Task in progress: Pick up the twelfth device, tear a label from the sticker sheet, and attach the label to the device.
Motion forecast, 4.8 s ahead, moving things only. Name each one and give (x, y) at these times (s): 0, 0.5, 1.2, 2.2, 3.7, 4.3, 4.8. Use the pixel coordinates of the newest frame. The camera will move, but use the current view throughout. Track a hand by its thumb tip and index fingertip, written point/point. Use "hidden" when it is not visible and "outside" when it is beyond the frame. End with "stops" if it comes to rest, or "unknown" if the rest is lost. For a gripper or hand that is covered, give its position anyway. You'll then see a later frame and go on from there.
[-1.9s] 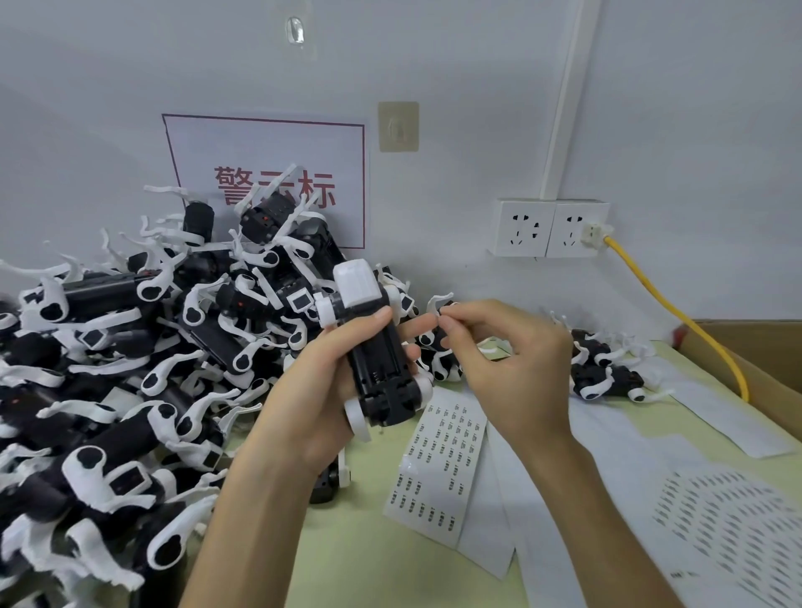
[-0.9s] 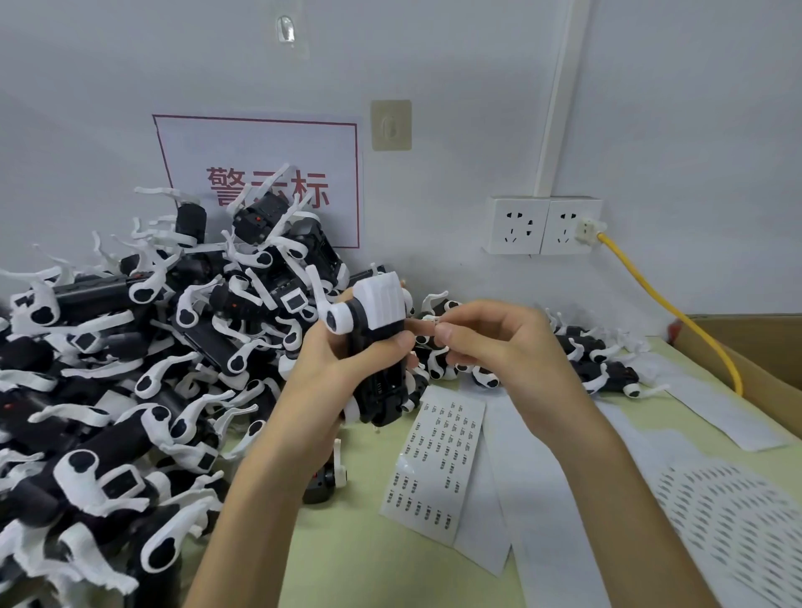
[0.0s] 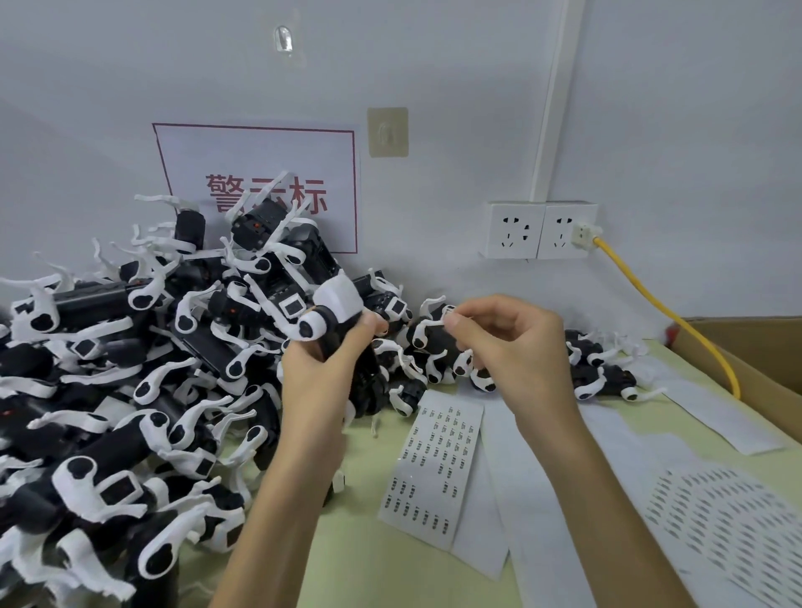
black and white robot dog toy: (343, 336) (355, 329) (387, 310) (339, 295) (328, 303) (323, 309) (318, 300)
small white label: (447, 311) (431, 279) (477, 248) (360, 308) (362, 307) (359, 311) (347, 297)
left hand: (376, 316)/(377, 314) (345, 310)/(385, 302) (376, 306)/(410, 299) (336, 290)/(383, 301) (360, 304)/(378, 326) (351, 313)/(362, 338) (339, 305)/(345, 319)
right hand: (447, 314)/(452, 317) (362, 378)/(424, 277) (425, 348)/(473, 251) (381, 355)/(348, 320) (387, 354)/(347, 322) (397, 349)/(351, 321) (398, 358)/(367, 348)

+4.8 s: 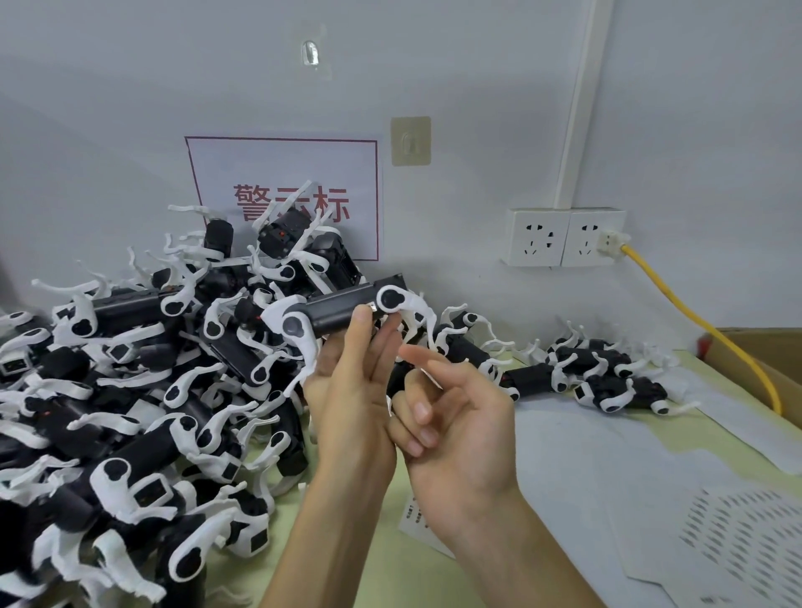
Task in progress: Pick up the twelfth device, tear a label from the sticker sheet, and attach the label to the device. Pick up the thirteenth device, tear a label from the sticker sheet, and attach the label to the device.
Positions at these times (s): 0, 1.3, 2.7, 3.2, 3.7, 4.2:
black and white robot dog toy: (343, 308) (382, 313) hidden hidden hidden hidden
black and white robot dog toy: (324, 474) (324, 474) (349, 477) (430, 417) (459, 308) (442, 325)
left hand: (364, 314)/(369, 327) (408, 320)/(411, 322) (381, 485)/(384, 418) (418, 415)/(423, 346) (427, 352)/(419, 316) (429, 316)/(455, 336)
right hand: (424, 368)/(393, 358) (448, 328)/(441, 294) (793, 333)/(783, 303) (563, 302)/(531, 312) (463, 331)/(451, 321) (446, 333)/(436, 322)

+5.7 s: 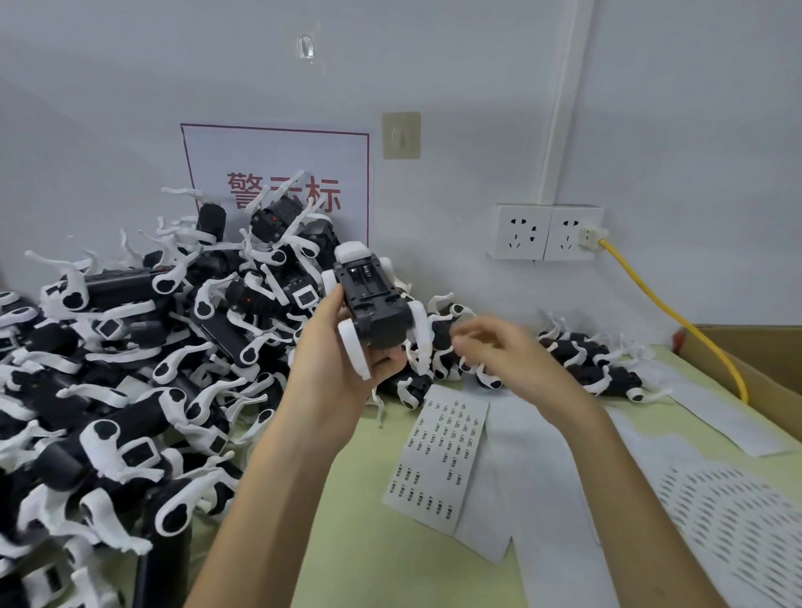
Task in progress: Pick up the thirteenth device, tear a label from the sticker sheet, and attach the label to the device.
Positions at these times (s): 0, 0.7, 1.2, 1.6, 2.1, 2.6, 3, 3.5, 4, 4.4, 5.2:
black and white robot dog toy: (372, 303) (376, 332) (390, 326) (381, 314) (395, 313) (390, 311) (394, 311) (395, 314) (372, 305) stops
white sticker sheet: (436, 459) (447, 451) (446, 369) (443, 354) (452, 327) (449, 329) (451, 344) (452, 347) (442, 337) (436, 340) (435, 350)
left hand: (354, 281)/(399, 281) (401, 314)/(407, 317) (420, 328)/(427, 322) (403, 308)/(429, 296) (433, 318)/(435, 291) (425, 320)/(435, 297) (433, 318)/(436, 308) (432, 324)/(437, 311) (404, 307)/(420, 291) (398, 308)/(414, 294) (396, 306)/(418, 296)
right hand: (451, 337)/(446, 336) (447, 416)/(449, 385) (431, 334)/(458, 257) (438, 295)/(446, 270) (446, 295)/(453, 282) (433, 300)/(443, 290) (435, 310)/(444, 310) (446, 311)/(448, 319) (434, 313)/(441, 301) (439, 315)/(440, 317) (440, 325)/(442, 323)

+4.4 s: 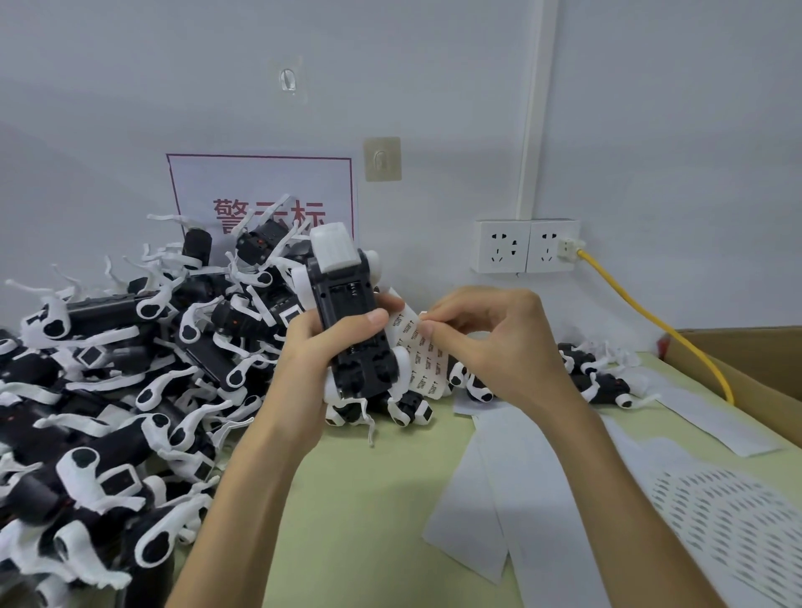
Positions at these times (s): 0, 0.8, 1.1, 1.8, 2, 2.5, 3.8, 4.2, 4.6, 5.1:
black and white robot dog toy: (351, 318) (351, 320) (356, 322) (354, 322) (352, 323) (353, 324) (350, 307) (339, 301) (341, 300) (384, 313)
white sticker sheet: (419, 349) (418, 359) (422, 357) (394, 460) stops
small white label: (424, 316) (422, 325) (433, 320) (441, 322) (437, 335) (432, 343) (413, 322) (416, 294) (419, 265) (434, 279)
left hand: (380, 318)/(396, 305) (377, 315)/(400, 307) (381, 320)/(402, 310) (381, 302)/(415, 323) (385, 296)/(415, 319) (375, 300)/(409, 321) (388, 302)/(404, 301) (368, 284)/(400, 287) (370, 285)/(394, 278) (425, 325)/(429, 299)
right hand: (423, 326)/(424, 327) (424, 336)/(426, 334) (437, 321)/(437, 325) (448, 313)/(451, 306) (444, 322)/(450, 312) (432, 335)/(450, 324) (421, 329)/(423, 332) (415, 285)/(441, 253) (412, 274)/(390, 280) (418, 288)/(417, 291)

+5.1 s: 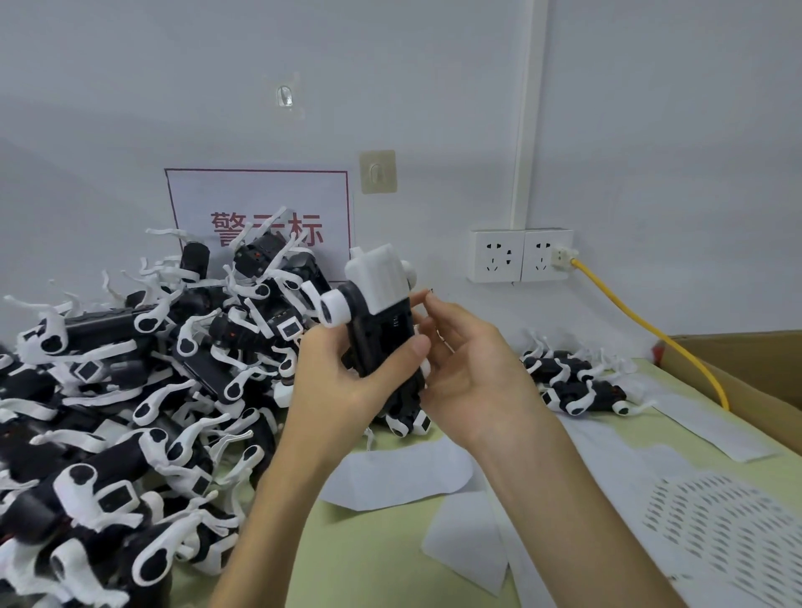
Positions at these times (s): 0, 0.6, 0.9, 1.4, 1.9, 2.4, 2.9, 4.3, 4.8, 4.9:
black and white robot dog toy: (381, 326) (303, 308) (337, 282) (341, 286) (314, 260) (319, 260) (319, 265) (312, 264) stops
small white label: (430, 291) (414, 239) (439, 230) (445, 224) (341, 279) (356, 269) (355, 275) (349, 274) stops
left hand: (422, 338)/(425, 312) (308, 270)/(334, 284) (311, 274)/(365, 261) (348, 277)/(361, 274) (320, 261)/(348, 298) (357, 273)/(370, 313) (360, 278)/(353, 307) (358, 282)/(359, 295) unknown
right hand: (415, 300)/(414, 303) (360, 341)/(404, 243) (371, 313)/(432, 228) (402, 292)/(441, 229) (375, 323)/(342, 284) (382, 316)/(352, 274) (378, 324)/(349, 287) (377, 324)/(335, 284) (368, 332)/(329, 288) (366, 331)/(327, 287)

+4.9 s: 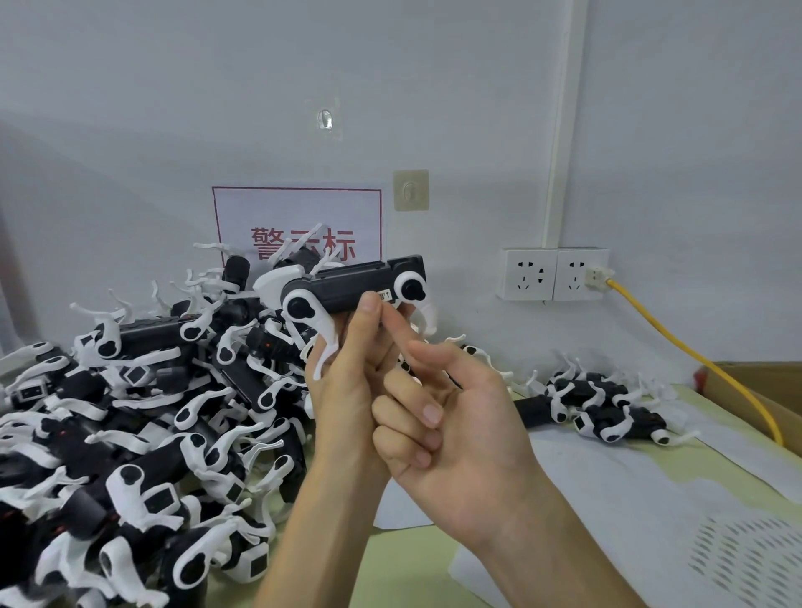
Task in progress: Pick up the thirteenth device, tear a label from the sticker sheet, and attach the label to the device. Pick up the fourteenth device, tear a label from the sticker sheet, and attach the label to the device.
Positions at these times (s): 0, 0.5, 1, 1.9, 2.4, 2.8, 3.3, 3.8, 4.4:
black and white robot dog toy: (351, 287) (348, 289) (331, 298) (373, 301) (377, 306) (454, 316) hidden hidden hidden
black and white robot dog toy: hidden hidden hidden hidden hidden hidden (403, 409) (395, 409) (405, 433)
small white label: (385, 295) (384, 296) (364, 299) hidden hidden (473, 314) hidden hidden hidden
left hand: (385, 302)/(419, 315) (376, 295)/(376, 319) (357, 302)/(361, 335) (399, 309)/(406, 316) (403, 318)/(404, 319) (431, 341)/(461, 344) (415, 423)/(409, 389) (410, 449)/(420, 446) (397, 404)/(416, 398)
right hand: (405, 349)/(368, 305) (402, 352)/(368, 307) (398, 359)/(356, 318) (437, 317)/(427, 301) (416, 334)/(425, 310) (486, 326)/(479, 329) outside (767, 316)/(763, 292) (676, 294)/(665, 278)

